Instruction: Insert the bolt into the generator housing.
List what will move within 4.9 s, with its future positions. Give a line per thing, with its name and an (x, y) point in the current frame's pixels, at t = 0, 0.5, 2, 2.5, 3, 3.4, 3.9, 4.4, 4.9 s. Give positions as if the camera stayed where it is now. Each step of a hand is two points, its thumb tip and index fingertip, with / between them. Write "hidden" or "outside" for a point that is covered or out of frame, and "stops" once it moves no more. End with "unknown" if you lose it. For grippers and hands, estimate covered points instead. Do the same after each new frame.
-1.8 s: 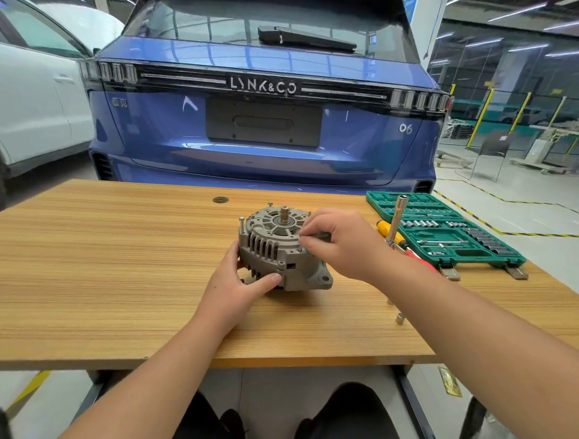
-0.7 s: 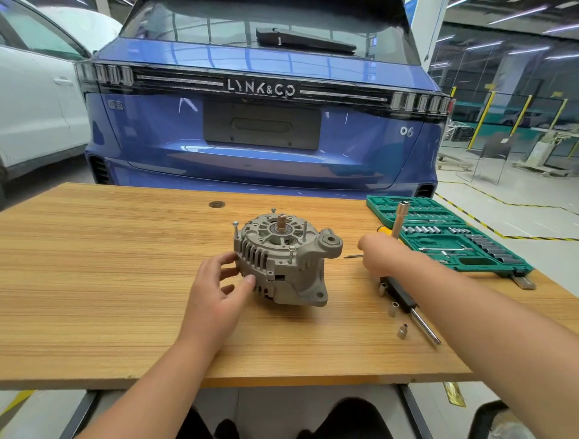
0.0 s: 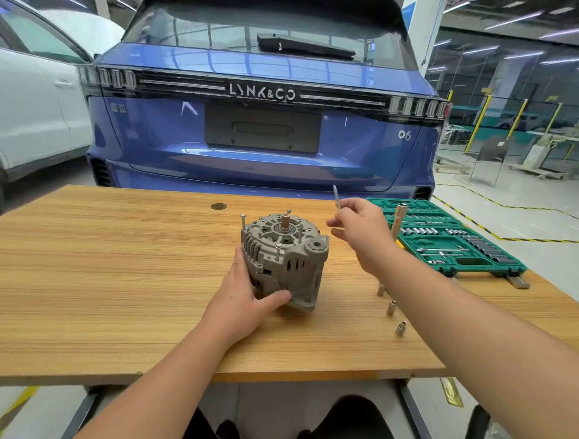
gray metal generator housing: (284, 261) (281, 259) (271, 263) (273, 262) (280, 262) stops
long steel bolt: (337, 196) (307, 216) (274, 253) stops
black-handled socket driver: (406, 306) (406, 306) (406, 306) (406, 306) (406, 306) (406, 306) (404, 302) (407, 286) (392, 247)
left hand: (290, 291)/(244, 237) (225, 260)/(215, 258) (259, 268)/(240, 245) (261, 269)/(242, 244) (257, 272)/(234, 276) (312, 315)/(292, 335) (368, 302)/(368, 292) (381, 284)/(375, 271) (382, 290)/(378, 291)
right hand: (341, 213)/(334, 206) (316, 233)/(314, 226) (277, 246)/(268, 239) (288, 250)/(266, 243) (348, 247)/(342, 244) (388, 276)/(390, 283) (402, 287)/(402, 290) (399, 278)/(407, 273) (388, 243)/(399, 207)

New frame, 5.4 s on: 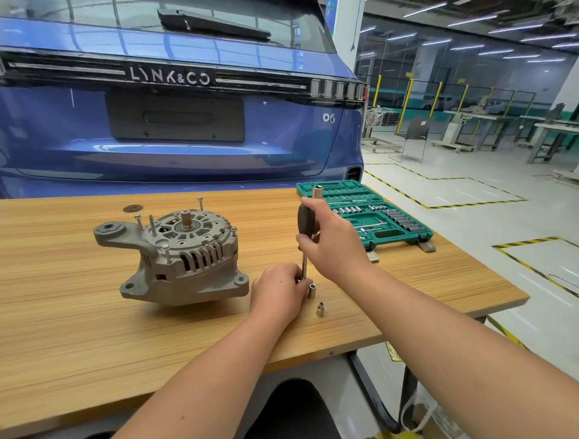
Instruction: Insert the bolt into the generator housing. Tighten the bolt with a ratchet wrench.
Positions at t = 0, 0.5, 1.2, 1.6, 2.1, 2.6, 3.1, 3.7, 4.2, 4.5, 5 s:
black-handled socket driver: (306, 235) (308, 241) (297, 253) (283, 264) (278, 267) (282, 268) (282, 268) (278, 268) (269, 274) (264, 274) (203, 194)
ratchet wrench with green-gray handle: (348, 288) (348, 288) (337, 258) (331, 239) (334, 247) (335, 243) (333, 246) (335, 229) (320, 226) (308, 212) (243, 95)
small steel socket: hidden hidden hidden hidden hidden hidden hidden hidden hidden (265, 321) (197, 266)
left hand: (307, 274)/(301, 282) (306, 270)/(303, 280) (299, 282)/(292, 293) (287, 295)/(279, 308) (283, 300)/(276, 308) (282, 300)/(280, 303) (281, 301)/(281, 303) (278, 298)/(275, 310) (277, 297)/(270, 313) (206, 291)/(196, 284) (171, 257)/(140, 218)
right hand: (298, 233)/(301, 199) (334, 197)/(320, 206) (317, 245)/(317, 229) (301, 228)/(281, 205) (300, 235)/(272, 214) (302, 236)/(275, 220) (303, 238)/(278, 223) (277, 279)/(298, 296) (273, 206)/(249, 229) (262, 207)/(248, 226) (215, 105)/(190, 122)

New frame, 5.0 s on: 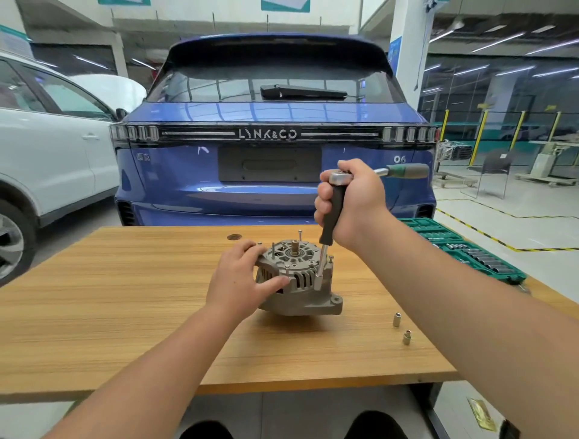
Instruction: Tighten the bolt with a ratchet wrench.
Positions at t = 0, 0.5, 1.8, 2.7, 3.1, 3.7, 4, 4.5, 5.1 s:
gray metal generator housing: (297, 281) (295, 281) (292, 285) (292, 289) (294, 285) (293, 261) (287, 261) stops
black-handled socket driver: (329, 230) (310, 212) (303, 211) (312, 212) (313, 208) (300, 193) (302, 203) (299, 197) (299, 200)
ratchet wrench with green-gray handle: (382, 172) (365, 154) (359, 160) (276, 149) (335, 146) (315, 167) (267, 148) (259, 150) (322, 143)
small steel socket: (318, 282) (302, 262) (300, 269) (306, 271) (309, 263) (305, 232) (302, 236) stops
left hand: (287, 276)/(263, 245) (300, 277)/(264, 257) (318, 253)/(314, 254) (320, 249)/(314, 261) (321, 243)/(313, 253) (311, 231)/(305, 242) (310, 232)/(305, 241) (311, 230)/(309, 242) (310, 230)/(310, 236)
right hand: (335, 167)/(322, 180) (319, 148)/(303, 164) (298, 145)/(289, 154) (289, 152)/(296, 171) (310, 143)/(304, 146) (301, 153)/(286, 149) (285, 148)/(293, 143) (298, 147)/(288, 151) (289, 159)/(289, 147)

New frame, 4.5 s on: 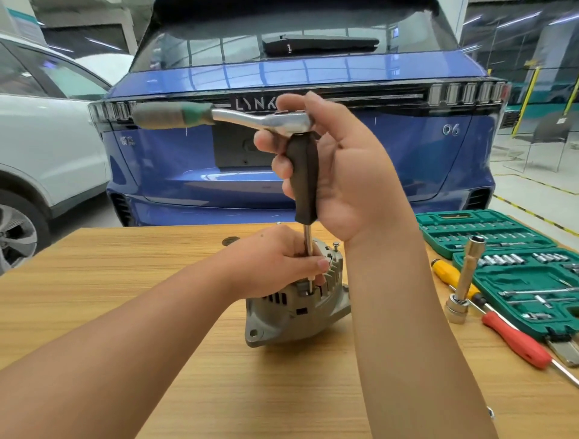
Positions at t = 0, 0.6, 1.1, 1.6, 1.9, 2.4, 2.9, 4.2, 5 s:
black-handled socket driver: (306, 206) (305, 212) (303, 204) (313, 206) (317, 202) (305, 203) (321, 203) (313, 202) (305, 203)
ratchet wrench with green-gray handle: (222, 117) (351, 96) (295, 137) (253, 105) (407, 109) (360, 122) (276, 108) (397, 106) (368, 108)
right hand: (301, 108)/(281, 117) (285, 134)/(282, 109) (301, 117)/(286, 99) (319, 103)/(282, 122) (309, 118)/(325, 110) (336, 98)/(283, 98) (340, 101)/(305, 119) (302, 117)/(308, 104) (344, 96)/(281, 91)

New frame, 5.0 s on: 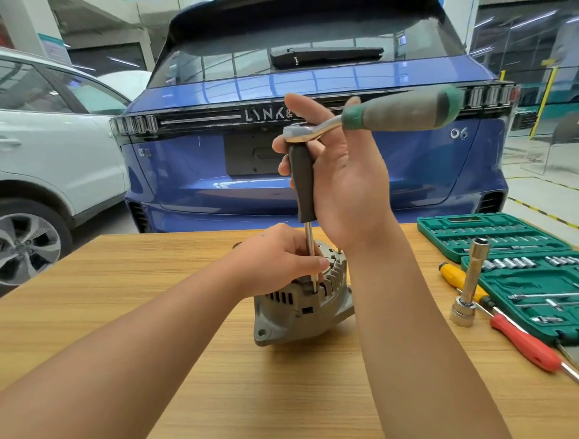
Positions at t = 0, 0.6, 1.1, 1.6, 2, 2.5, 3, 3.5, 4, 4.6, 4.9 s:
black-handled socket driver: (306, 206) (321, 206) (301, 211) (312, 212) (310, 207) (300, 211) (321, 227) (311, 211) (304, 208) (327, 215) (312, 213)
ratchet wrench with green-gray handle: (362, 118) (285, 119) (366, 112) (243, 142) (270, 124) (349, 121) (267, 121) (322, 118) (366, 124) (301, 115) (342, 120)
left hand: (328, 258)/(323, 271) (330, 261)/(326, 276) (330, 261)/(329, 273) (333, 254)/(324, 284) (330, 257)/(319, 277) (329, 257)/(324, 275) (334, 264)/(328, 280) (331, 264)/(324, 278) stops
right hand: (339, 108)/(282, 105) (330, 118)/(308, 118) (285, 139)/(286, 125) (288, 128)/(304, 109) (312, 120)/(285, 137) (283, 151)/(275, 129) (297, 121)/(325, 118) (312, 122)/(303, 128) (317, 141)/(277, 115) (321, 116)/(332, 119) (311, 122)/(310, 126)

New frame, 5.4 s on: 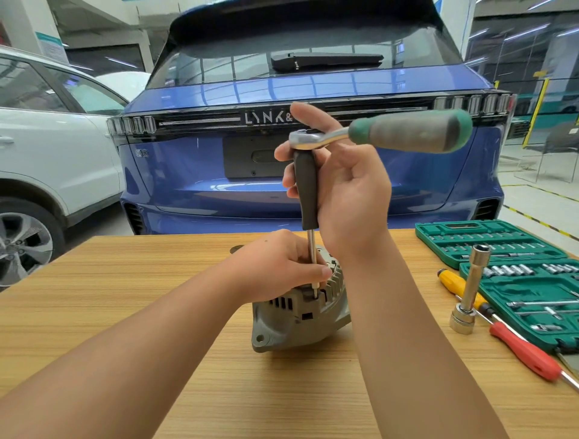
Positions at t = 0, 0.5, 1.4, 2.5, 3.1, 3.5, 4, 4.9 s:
black-handled socket driver: (309, 213) (321, 241) (312, 215) (309, 215) (330, 219) (314, 217) (308, 218) (312, 219)
ratchet wrench with green-gray handle: (366, 132) (301, 120) (367, 142) (351, 138) (302, 121) (372, 127) (368, 143) (340, 125)
right hand: (328, 145)/(286, 119) (304, 133)/(335, 122) (335, 123)/(293, 122) (304, 153)/(290, 121) (327, 120)/(339, 124) (307, 134)/(327, 131) (332, 130)/(282, 127) (311, 133)/(319, 131)

